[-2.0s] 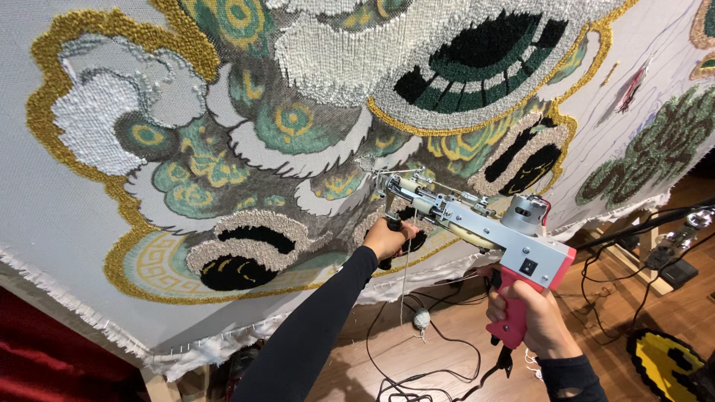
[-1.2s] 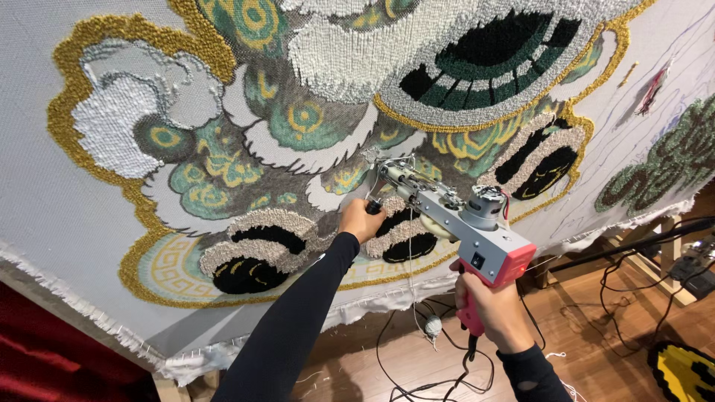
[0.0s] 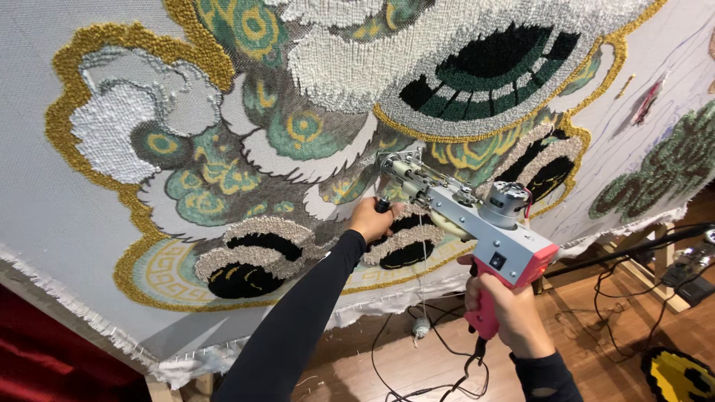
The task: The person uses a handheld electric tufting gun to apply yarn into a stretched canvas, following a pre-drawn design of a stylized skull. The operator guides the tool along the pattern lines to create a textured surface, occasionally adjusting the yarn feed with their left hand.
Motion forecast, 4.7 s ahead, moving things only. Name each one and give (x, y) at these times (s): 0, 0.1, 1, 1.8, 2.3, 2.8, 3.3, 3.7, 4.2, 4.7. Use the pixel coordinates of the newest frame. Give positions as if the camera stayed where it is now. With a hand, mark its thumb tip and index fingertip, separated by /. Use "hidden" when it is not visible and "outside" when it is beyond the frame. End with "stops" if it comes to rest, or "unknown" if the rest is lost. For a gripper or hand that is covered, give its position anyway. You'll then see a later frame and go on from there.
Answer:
pink and silver tufting gun: (478, 226) (487, 226) (570, 235) (466, 232) (466, 253) (502, 266) (561, 274) (583, 275) (563, 268) (531, 263)
left hand: (402, 206)/(389, 212) (410, 206)/(407, 201) (463, 222)/(467, 224) (394, 257)/(398, 259) (394, 275)/(398, 277) (420, 274)/(423, 275) (343, 226)/(374, 205) (270, 234)/(323, 186) (381, 241)/(386, 212) (449, 255)/(447, 249)
right hand: (479, 277)/(467, 262) (489, 278)/(473, 265) (596, 292)/(574, 274) outside/(691, 224) outside/(694, 251) (546, 305)/(529, 300) (581, 316)/(565, 308) (604, 319)/(581, 305) (591, 311)/(571, 305) (566, 300)/(546, 298)

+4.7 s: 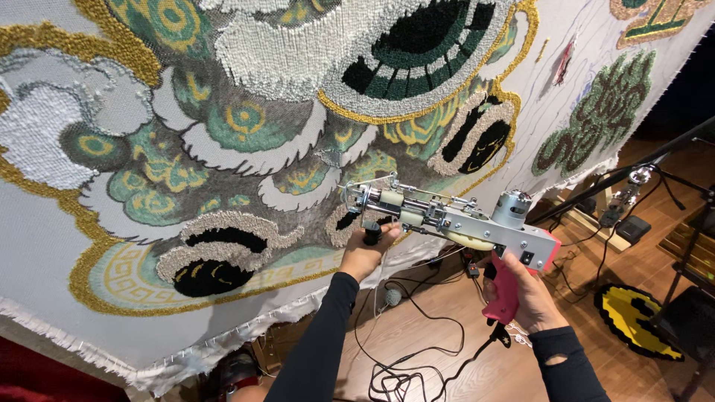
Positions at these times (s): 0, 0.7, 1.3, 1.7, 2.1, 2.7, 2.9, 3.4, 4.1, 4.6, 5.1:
pink and silver tufting gun: (475, 228) (474, 227) (455, 217) (450, 213) (439, 208) (408, 216) (402, 218) (407, 215) stops
left hand: (399, 232)/(399, 226) (393, 235)/(385, 247) (380, 229)/(371, 228) (377, 226)/(367, 227) (362, 222)/(355, 225) (326, 208)/(315, 206) (314, 203)/(307, 200) (310, 201)/(299, 197) stops
right hand: (508, 257)/(493, 258) (495, 251)/(487, 254) (471, 241)/(470, 245) (466, 237)/(465, 243) (451, 234)/(452, 241) (404, 251)/(412, 252) (397, 254)/(404, 259) (405, 255)/(402, 254) (410, 249)/(406, 247) stops

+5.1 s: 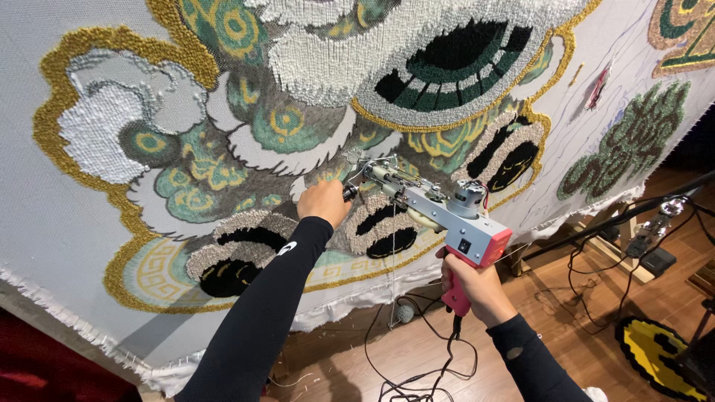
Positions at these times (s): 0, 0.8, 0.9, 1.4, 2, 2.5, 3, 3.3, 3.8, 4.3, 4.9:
pink and silver tufting gun: (445, 218) (444, 218) (444, 217) (443, 217) (445, 211) (445, 208) (442, 214) (445, 213) (477, 207) (517, 217) (510, 222)
left hand: (348, 205)/(337, 199) (349, 205)/(338, 199) (349, 205)/(338, 200) (346, 202)/(336, 198) (347, 196)/(336, 192) (347, 192)/(337, 187) (344, 195)/(337, 190) (347, 193)/(337, 188) (400, 211)/(394, 192) (431, 219)/(434, 224) (429, 219)/(428, 222)
right hand: (447, 259)/(441, 257) (447, 259)/(440, 257) (447, 260)/(439, 254) (443, 256)/(439, 257) (444, 251)/(438, 250) (442, 249)/(436, 246) (438, 253)/(435, 253) (439, 253)/(436, 251) (487, 257)/(471, 247) (536, 269)/(523, 266) (528, 274)/(527, 276)

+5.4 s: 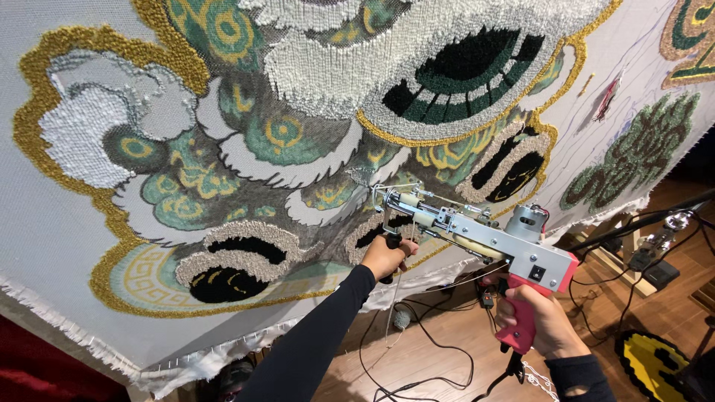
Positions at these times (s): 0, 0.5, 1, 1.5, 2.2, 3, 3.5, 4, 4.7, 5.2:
pink and silver tufting gun: (492, 239) (487, 238) (482, 233) (493, 236) (488, 232) (472, 227) (445, 227) (438, 228) (443, 226) (445, 226)
left hand: (411, 246)/(414, 251) (413, 244)/(411, 248) (410, 238)/(405, 241) (417, 240)/(414, 246) (412, 240)/(411, 241) (392, 234)/(393, 233) (365, 224)/(353, 227) (354, 220)/(346, 219) (354, 215)/(347, 208) (356, 215)/(348, 208)
right hand: (512, 292)/(490, 285) (505, 289)/(480, 283) (498, 284)/(476, 278) (513, 288)/(488, 281) (507, 282)/(484, 278) (483, 276)/(463, 270) (452, 273)/(440, 263) (441, 273)/(437, 273) stops

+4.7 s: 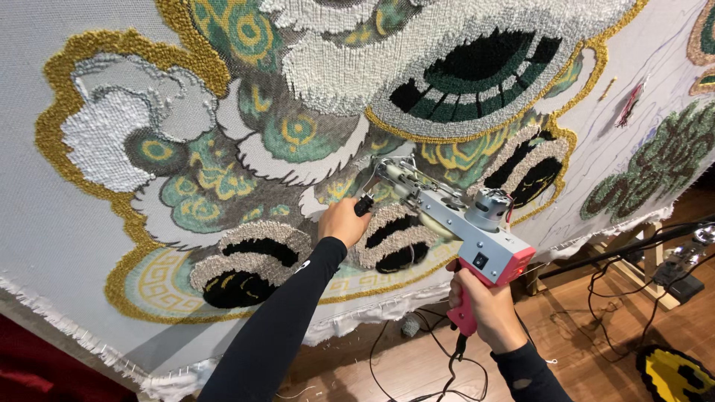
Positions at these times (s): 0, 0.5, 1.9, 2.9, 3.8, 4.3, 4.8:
pink and silver tufting gun: (458, 228) (460, 228) (519, 253) (496, 248) (481, 241) (452, 232) (451, 231)
left hand: (368, 215)/(361, 209) (371, 215)/(363, 208) (439, 239)/(440, 241) (427, 242)/(422, 246) (415, 234)/(414, 235) (378, 218)/(365, 227) (376, 215)/(365, 221)
right hand: (459, 273)/(453, 269) (459, 275)/(453, 271) (534, 313)/(508, 300) (511, 303)/(488, 292) (489, 294)/(471, 281) (458, 281)/(448, 269) (455, 279)/(452, 276)

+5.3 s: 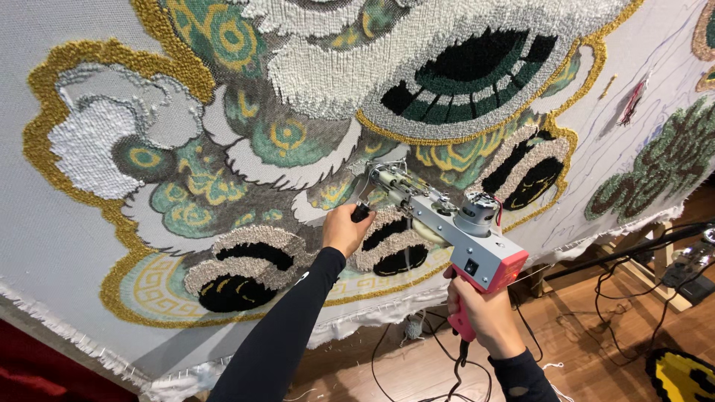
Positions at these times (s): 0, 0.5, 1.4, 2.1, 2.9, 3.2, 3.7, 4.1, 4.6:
pink and silver tufting gun: (451, 232) (458, 230) (531, 245) (499, 242) (499, 243) (498, 242) (485, 241) (471, 246) (453, 238)
left hand: (374, 213)/(363, 220) (378, 211)/(366, 218) (445, 239)/(443, 237) (428, 242)/(427, 248) (425, 242)/(427, 241) (425, 242)/(426, 241) (417, 236)/(416, 237) (409, 233)/(408, 235) (391, 223)/(377, 239)
right hand: (455, 278)/(449, 276) (460, 279)/(452, 270) (552, 312)/(536, 306) (520, 301)/(494, 290) (520, 302)/(505, 292) (516, 300)/(502, 290) (500, 298)/(483, 286) (484, 302)/(473, 288) (460, 290)/(452, 282)

